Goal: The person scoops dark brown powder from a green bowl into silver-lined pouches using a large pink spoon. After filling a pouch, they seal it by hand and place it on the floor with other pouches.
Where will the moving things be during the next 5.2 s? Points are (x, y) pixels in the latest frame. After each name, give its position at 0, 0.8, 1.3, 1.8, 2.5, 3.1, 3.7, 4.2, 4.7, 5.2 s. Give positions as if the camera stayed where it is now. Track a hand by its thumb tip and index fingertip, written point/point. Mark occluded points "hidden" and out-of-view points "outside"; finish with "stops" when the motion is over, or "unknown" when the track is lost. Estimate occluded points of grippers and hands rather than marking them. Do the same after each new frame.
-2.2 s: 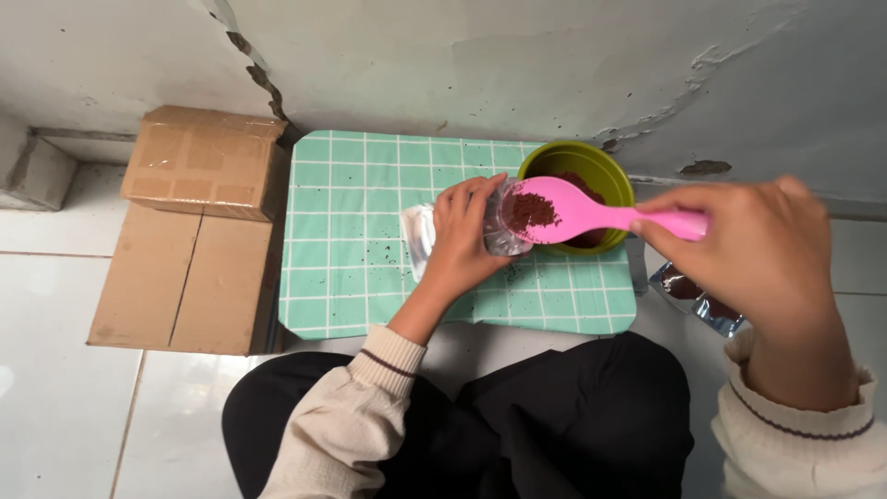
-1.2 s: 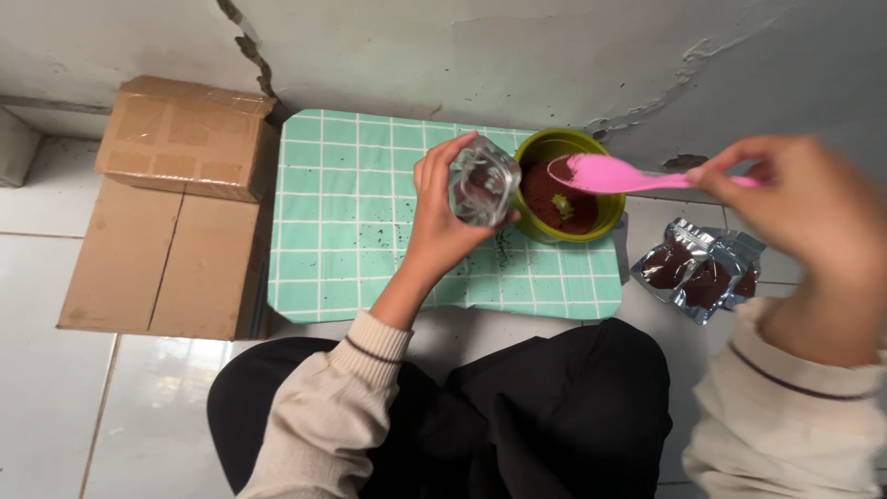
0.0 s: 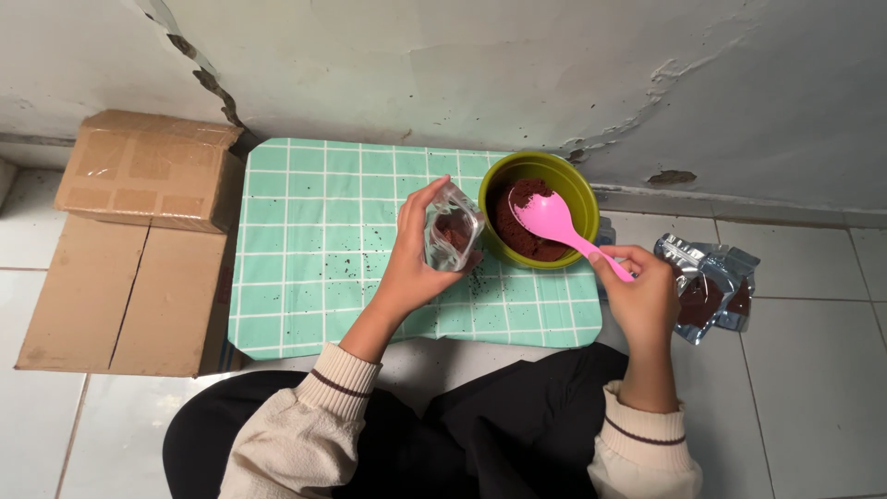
large pink spoon: (564, 231) (566, 234) (574, 235) (569, 245) (503, 226) (603, 201) (545, 225) (548, 230) (566, 234) (567, 235)
silver foil pouch: (452, 230) (443, 223) (438, 224) (431, 228) (439, 229) (431, 204) (443, 215) (450, 221) (441, 216) (443, 222)
left hand: (484, 261)/(446, 176) (471, 249)/(434, 174) (472, 254)/(437, 173) (453, 253)/(449, 183) (484, 247)/(443, 181) (471, 238)/(416, 166) (481, 259)/(436, 167) (481, 265)/(444, 167) (469, 249)/(435, 167) (479, 273)/(445, 173)
right hand: (595, 259)/(602, 252) (599, 266)/(607, 257) (605, 265)/(614, 257) (613, 269)/(622, 255) (536, 228)/(563, 231) (656, 204)/(666, 207) (590, 226)/(591, 232) (581, 250)/(586, 244) (598, 261)/(607, 253) (603, 262)/(612, 254)

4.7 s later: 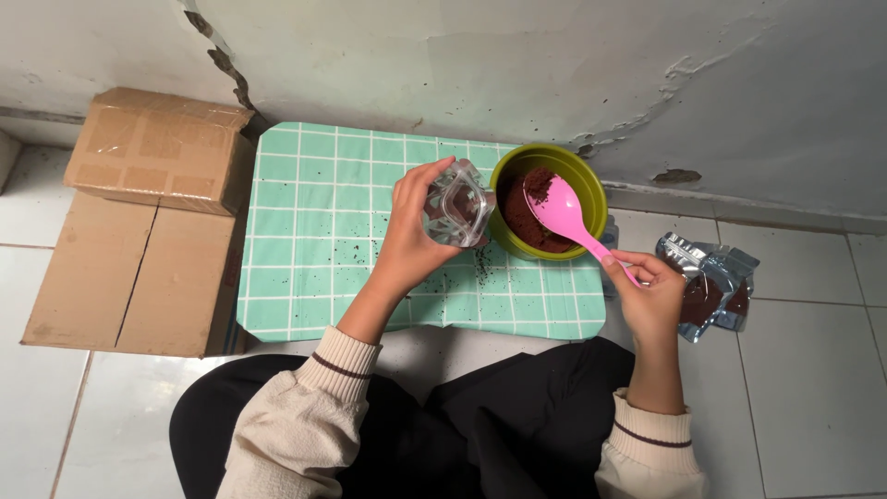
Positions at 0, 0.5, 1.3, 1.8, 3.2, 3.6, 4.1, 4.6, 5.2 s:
large pink spoon: (575, 230) (576, 231) (570, 232) (549, 226) (563, 223) (575, 229) (582, 229) (587, 235) (568, 237)
silver foil pouch: (456, 207) (457, 213) (453, 222) (459, 224) (465, 212) (473, 219) (467, 212) (451, 217) (454, 224)
left hand: (482, 240)/(452, 157) (490, 265)/(461, 164) (472, 249)/(469, 177) (495, 246)/(471, 178) (499, 258)/(462, 165) (503, 258)/(475, 173) (491, 242)/(467, 169) (448, 239)/(464, 175) (455, 246)/(471, 181)
right hand: (607, 258)/(616, 250) (611, 258)/(620, 251) (616, 248)/(622, 237) (587, 239)/(608, 226) (597, 243)/(601, 238) (608, 256)/(616, 248) (615, 259)/(623, 251) (630, 263)/(635, 252) (613, 251)/(620, 244)

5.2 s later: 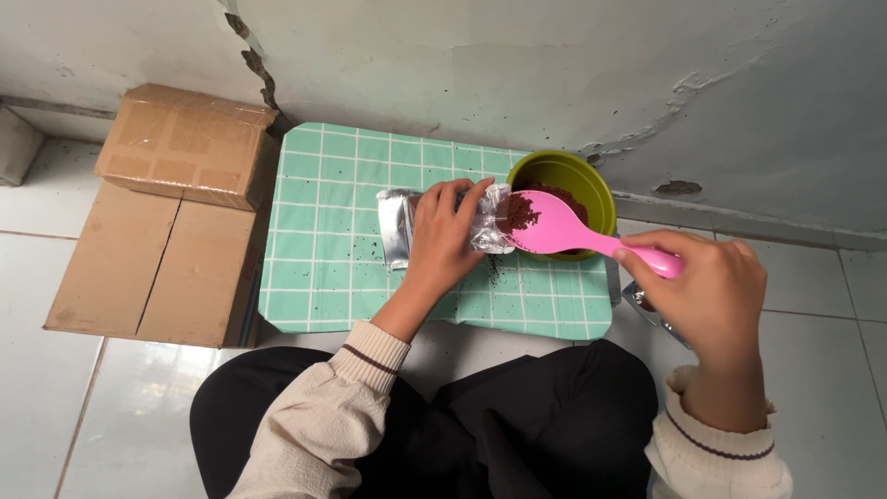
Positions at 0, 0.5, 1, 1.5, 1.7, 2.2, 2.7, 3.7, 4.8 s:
large pink spoon: (581, 236) (540, 223) (598, 220) (602, 236) (594, 233) (566, 218) (576, 229) (591, 241) (547, 223)
silver foil pouch: (468, 222) (474, 219) (476, 215) (483, 209) (483, 208) (485, 209) (483, 207) (469, 214) (481, 207)
left hand: (468, 244)/(487, 181) (498, 239)/(480, 177) (498, 237)/(483, 174) (512, 241)/(482, 166) (512, 242)/(481, 165) (518, 249)/(481, 162) (518, 263)/(478, 160) (477, 245)/(486, 177) (506, 230)/(474, 170)
right hand: (623, 248)/(629, 243) (585, 233)/(596, 284) (643, 239)/(651, 228) (630, 246)/(639, 246) (622, 243)/(630, 241) (592, 236)/(597, 231) (601, 262)/(610, 251) (631, 270)/(639, 254) (604, 246)/(601, 265)

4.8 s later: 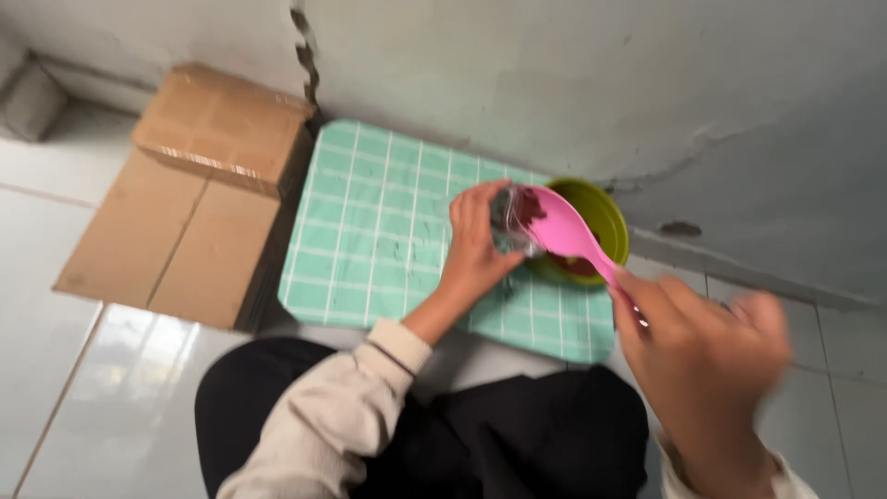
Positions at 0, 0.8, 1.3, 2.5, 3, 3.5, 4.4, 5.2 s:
large pink spoon: (582, 243) (629, 252) (593, 257) (627, 258) (632, 257) (621, 254) (594, 231) (596, 248)
left hand: (528, 246)/(508, 184) (549, 261)/(525, 178) (530, 252)/(506, 176) (495, 266)/(522, 194) (505, 261)/(521, 195) (512, 266)/(522, 195) (541, 252)/(518, 181) (528, 249)/(515, 172)
right hand: (635, 270)/(631, 288) (659, 273)/(660, 264) (622, 276)/(625, 266) (652, 286)/(659, 276) (662, 284)/(670, 273) (661, 275)/(667, 262) (631, 254)/(630, 253) (613, 269)/(627, 262)

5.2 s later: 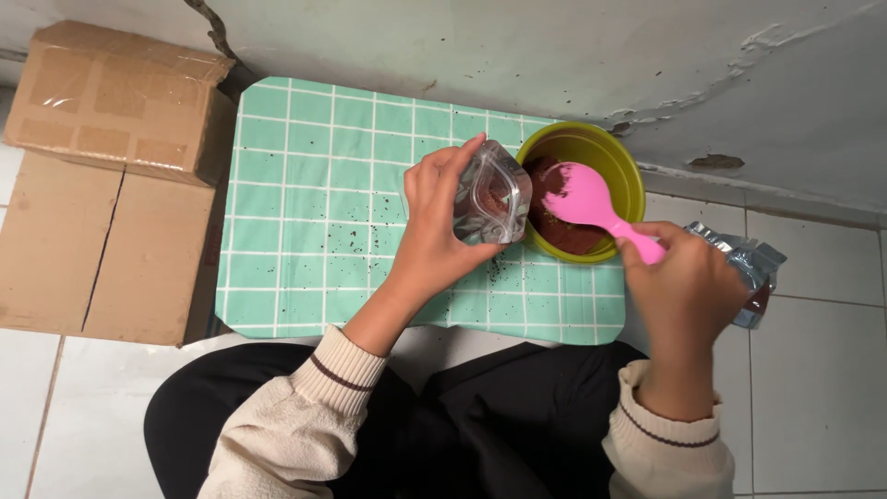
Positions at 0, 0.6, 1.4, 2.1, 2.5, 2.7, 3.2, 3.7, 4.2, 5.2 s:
large pink spoon: (604, 215) (596, 226) (614, 240) (563, 232) (631, 229) (675, 227) (649, 222) (591, 206) (583, 225) (616, 248)
silver foil pouch: (488, 197) (483, 207) (476, 212) (481, 210) (483, 207) (481, 190) (491, 200) (486, 197) (492, 200) (478, 214)
left hand: (510, 235)/(484, 139) (497, 242)/(501, 153) (481, 243)/(501, 165) (519, 239)/(490, 157) (524, 237)/(495, 156) (520, 235)/(477, 140) (523, 240)/(484, 146) (502, 216)/(483, 146) (504, 231)/(493, 140) (485, 242)/(504, 162)
right hand: (625, 240)/(642, 230) (629, 257)/(640, 244) (660, 280)/(674, 260) (614, 275)/(611, 298) (688, 265)/(702, 257) (729, 274)/(747, 255) (683, 251)/(696, 244) (618, 232)/(632, 223) (617, 258)/(626, 243) (657, 292)/(675, 274)

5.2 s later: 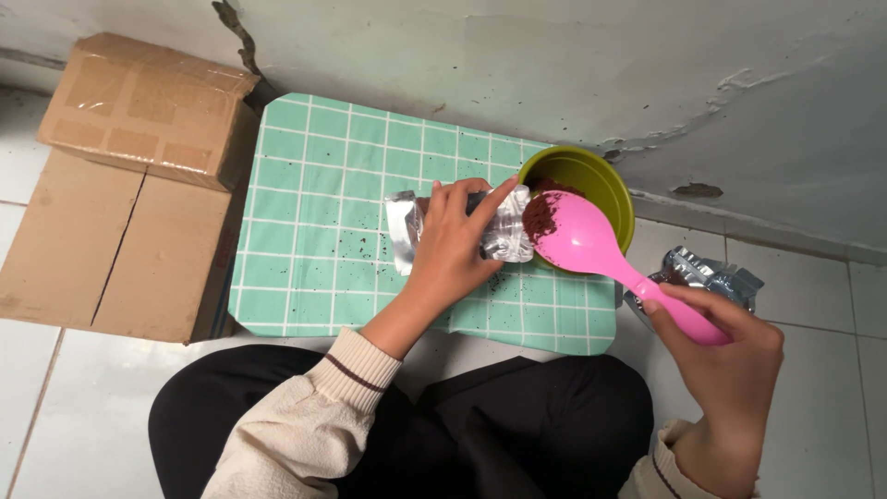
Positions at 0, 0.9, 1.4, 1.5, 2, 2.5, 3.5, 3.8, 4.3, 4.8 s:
large pink spoon: (613, 262) (601, 261) (617, 265) (628, 263) (628, 252) (602, 242) (633, 248) (639, 251) (614, 241) (608, 244)
silver foil pouch: (485, 227) (488, 222) (498, 229) (499, 222) (475, 185) (501, 207) (489, 219) (488, 221) (492, 214) (493, 212)
left hand: (490, 254)/(512, 180) (500, 250)/(512, 176) (519, 252)/(519, 181) (525, 248)/(515, 176) (505, 220)/(467, 143) (524, 246)/(496, 162) (503, 254)/(506, 177) (512, 257)/(505, 178) (524, 246)/(502, 174) (524, 241)/(498, 170)
right hand: (650, 303)/(666, 287) (650, 302)/(655, 300) (671, 301)/(678, 306) (672, 304)/(691, 294) (666, 286)/(671, 280) (627, 263)/(637, 255) (665, 280)/(671, 268) (680, 288)/(690, 274) (680, 266)/(672, 280) (663, 276)/(661, 287)

